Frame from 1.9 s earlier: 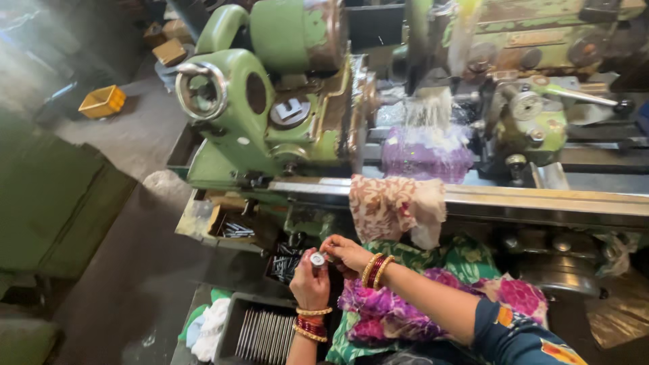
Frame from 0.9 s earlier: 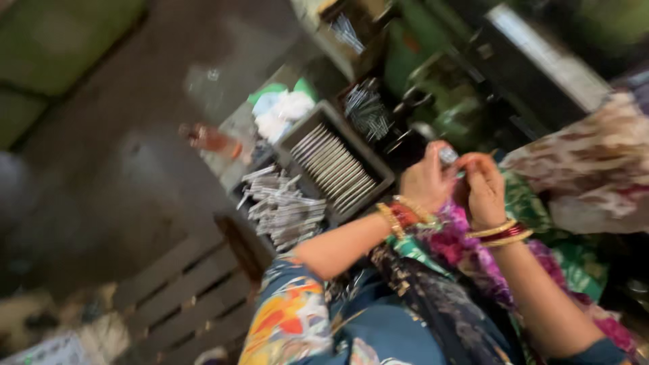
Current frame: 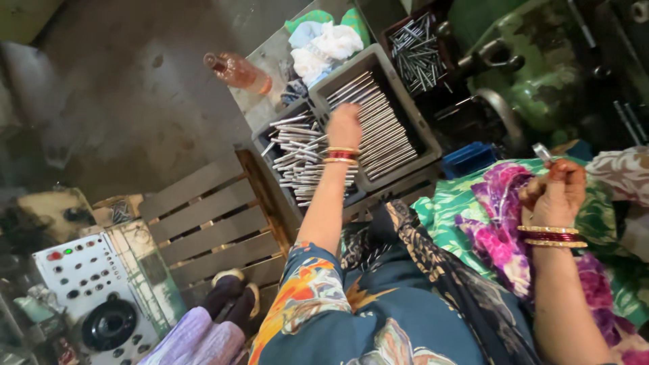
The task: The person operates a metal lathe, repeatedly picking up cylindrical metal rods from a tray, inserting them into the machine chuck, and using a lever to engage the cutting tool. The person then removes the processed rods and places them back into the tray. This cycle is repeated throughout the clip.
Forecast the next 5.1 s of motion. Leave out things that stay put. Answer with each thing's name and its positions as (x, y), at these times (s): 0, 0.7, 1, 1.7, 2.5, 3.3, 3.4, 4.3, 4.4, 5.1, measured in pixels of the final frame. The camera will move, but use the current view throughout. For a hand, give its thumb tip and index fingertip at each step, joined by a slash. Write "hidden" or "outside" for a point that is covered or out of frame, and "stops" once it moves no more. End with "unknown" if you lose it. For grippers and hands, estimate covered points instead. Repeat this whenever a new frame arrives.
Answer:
steel rod: hidden (298, 122) (357, 98) (489, 211) (588, 267) hidden hidden hidden hidden hidden
round metal drive collar: (542, 152) (542, 158) (546, 144) (535, 164) hidden outside outside outside outside outside
small metal hex key: (549, 165) (550, 171) (548, 171) (543, 171) hidden (599, 250) (590, 247) (587, 244) (585, 243) outside
left hand: (351, 115)/(358, 109) (294, 129)/(297, 123) (363, 95)/(365, 98) (544, 179)/(550, 157) (607, 343)/(596, 328) outside outside outside outside outside
right hand: (563, 167)/(556, 172) (565, 176)/(558, 178) (548, 165)/(548, 169) (578, 181)/(564, 184) (530, 257)/(509, 255) (593, 240)/(593, 236) (589, 237)/(587, 234) (583, 236)/(579, 235) (581, 235)/(576, 234) (639, 303)/(645, 298)

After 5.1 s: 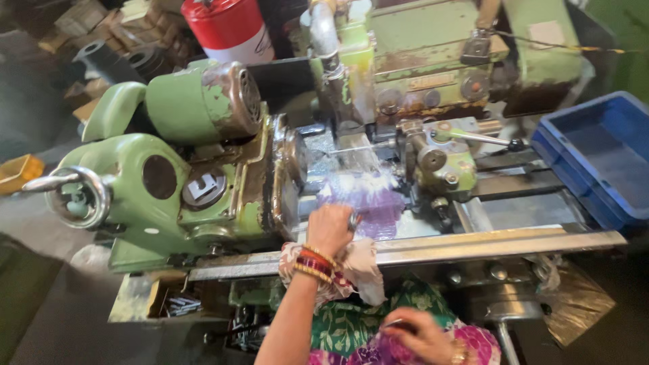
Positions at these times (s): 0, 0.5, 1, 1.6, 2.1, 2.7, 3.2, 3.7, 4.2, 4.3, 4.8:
steel rod: hidden (371, 168) (370, 162) (367, 156) (367, 155) (365, 153) (364, 158) (358, 153) (362, 149) stops
steel rod: (355, 149) (355, 149) (355, 149) (355, 149) (355, 149) (355, 149) (357, 149) (362, 163) (365, 160) stops
round metal drive collar: (353, 220) (348, 173) (345, 147) (341, 142) (339, 140) (339, 138) (343, 144) (334, 148) (337, 148) stops
small metal hex key: (393, 323) (508, 126) (497, 137) (497, 135) (496, 136) (498, 138) hidden hidden hidden hidden hidden
tailstock lever with black knob: (480, 138) (478, 135) (474, 128) (472, 126) (471, 125) (472, 127) (473, 135) (478, 131) (481, 127) stops
left hand: (355, 222)/(349, 219) (360, 139)/(361, 146) (353, 145)/(355, 149) (349, 142)/(353, 144) (347, 139)/(351, 143) (348, 137)/(351, 139) (350, 138)/(354, 143) (339, 142)/(343, 142) stops
right hand: (392, 332)/(389, 327) (518, 125)/(515, 112) (502, 133)/(499, 131) (502, 133)/(497, 128) (501, 136)/(496, 128) (502, 137)/(497, 133) (502, 140)/(500, 136) (506, 140)/(508, 136) (512, 138)/(512, 133) stops

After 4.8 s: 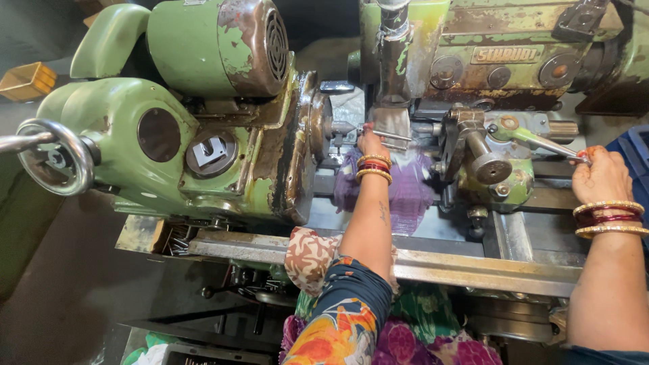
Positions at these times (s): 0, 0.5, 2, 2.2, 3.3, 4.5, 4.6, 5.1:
steel rod: (388, 145) (388, 143) hidden (325, 192) outside outside hidden hidden
round metal drive collar: (361, 129) (360, 128) (353, 145) (353, 145) hidden hidden hidden hidden
round metal drive collar: hidden hidden hidden (317, 195) hidden (270, 344) (270, 344) (264, 340)
tailstock lever with black knob: (548, 145) (551, 145) (541, 185) stops
left hand: (364, 122)/(371, 123) (367, 124)/(369, 123) (409, 184)/(392, 168) (334, 207)/(312, 186) outside outside outside outside
right hand: (583, 166)/(582, 161) (585, 165)/(585, 162) outside (596, 361)/(619, 351) outside (290, 338)/(295, 342) (291, 337)/(295, 340) (282, 332)/(285, 338)

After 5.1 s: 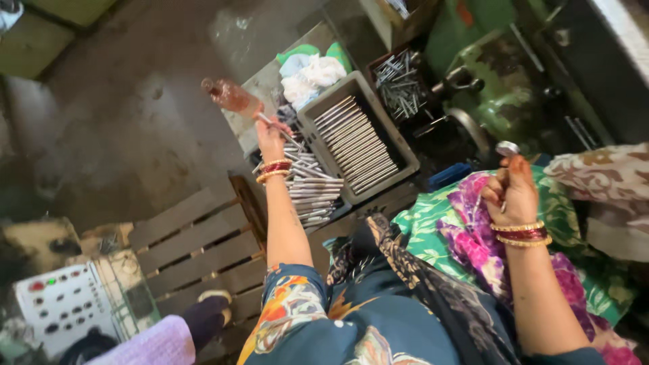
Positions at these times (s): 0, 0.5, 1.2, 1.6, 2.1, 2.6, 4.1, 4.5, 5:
steel rod: (272, 124) (512, 159) (498, 189) (520, 224) outside hidden outside outside outside
round metal drive collar: (507, 149) (530, 136) (526, 195) (585, 225) outside outside outside outside outside
small metal hex key: (505, 198) hidden hidden hidden (554, 249) (543, 234) (529, 230) (526, 226) outside
left hand: (274, 119)/(274, 119) (520, 159)/(539, 123) (555, 225)/(557, 211) (545, 290)/(542, 277) outside outside outside outside outside
right hand: (520, 156)/(508, 163) (529, 154)/(512, 161) (527, 193)/(523, 205) (475, 244)/(461, 250) (550, 243)/(549, 236) (535, 231)/(536, 229) (521, 232)/(521, 231) (520, 230)/(521, 226) outside

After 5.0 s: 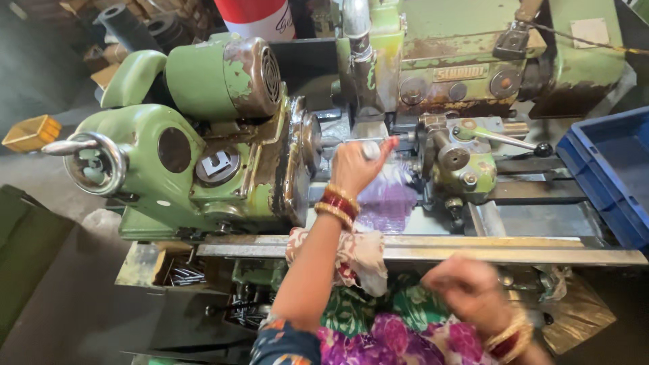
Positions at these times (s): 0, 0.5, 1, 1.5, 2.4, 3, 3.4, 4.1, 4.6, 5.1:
steel rod: hidden (378, 136) (378, 136) (378, 136) (378, 136) (378, 136) (376, 140) (376, 154) stops
steel rod: (368, 194) (391, 165) (389, 158) (386, 149) (383, 148) (384, 151) (387, 151) (375, 145) (375, 139) (372, 138)
round metal drive collar: (369, 151) (366, 143) (364, 139) (363, 132) (360, 131) (361, 133) (363, 136) (353, 140) (352, 140) (347, 140)
small metal hex key: (408, 269) (459, 209) (513, 145) (516, 144) (515, 145) (516, 146) hidden hidden hidden (540, 150)
tailstock lever with black knob: (506, 140) (501, 139) (492, 133) (496, 133) (496, 135) (498, 138) (500, 142) (511, 138) (504, 141) (510, 148)
left hand: (389, 153)/(371, 166) (372, 138)/(377, 140) (370, 134)/(374, 138) (369, 128)/(373, 132) (367, 128)/(371, 133) (367, 129)/(371, 134) (370, 130)/(375, 142) (357, 135)/(363, 136) (353, 134)/(358, 133) (351, 133)/(353, 133)
right hand: (443, 290)/(435, 285) (534, 145)/(535, 137) (519, 147)/(519, 132) (523, 149)/(523, 133) (522, 146)/(520, 136) (521, 145)/(520, 140) (527, 140)/(528, 146) (534, 141)/(537, 138) (524, 144)/(529, 142) (550, 142)/(547, 134)

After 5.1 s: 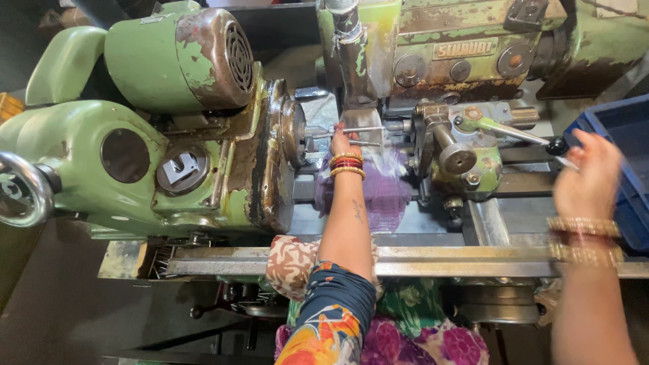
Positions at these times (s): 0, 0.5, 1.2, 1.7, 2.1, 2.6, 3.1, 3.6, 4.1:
steel rod: (363, 143) (306, 213) (184, 362) outside outside outside outside outside hidden
steel rod: (361, 129) (367, 142) (367, 142) hidden hidden hidden hidden hidden hidden
round metal drive collar: hidden hidden (177, 364) outside (224, 354) (237, 332) (247, 312) (268, 322) (263, 325)
small metal hex key: (566, 162) hidden hidden hidden hidden hidden hidden (303, 352) (300, 354)
left hand: (337, 123)/(339, 122) (391, 157)/(373, 152) (190, 358)/(176, 358) outside outside outside outside outside outside
right hand: (579, 154)/(578, 142) (611, 322)/(607, 317) (359, 364)/(356, 356) (230, 350)/(230, 356) outside outside (266, 314)/(273, 316) (282, 319)/(290, 321) (279, 322)/(287, 323)

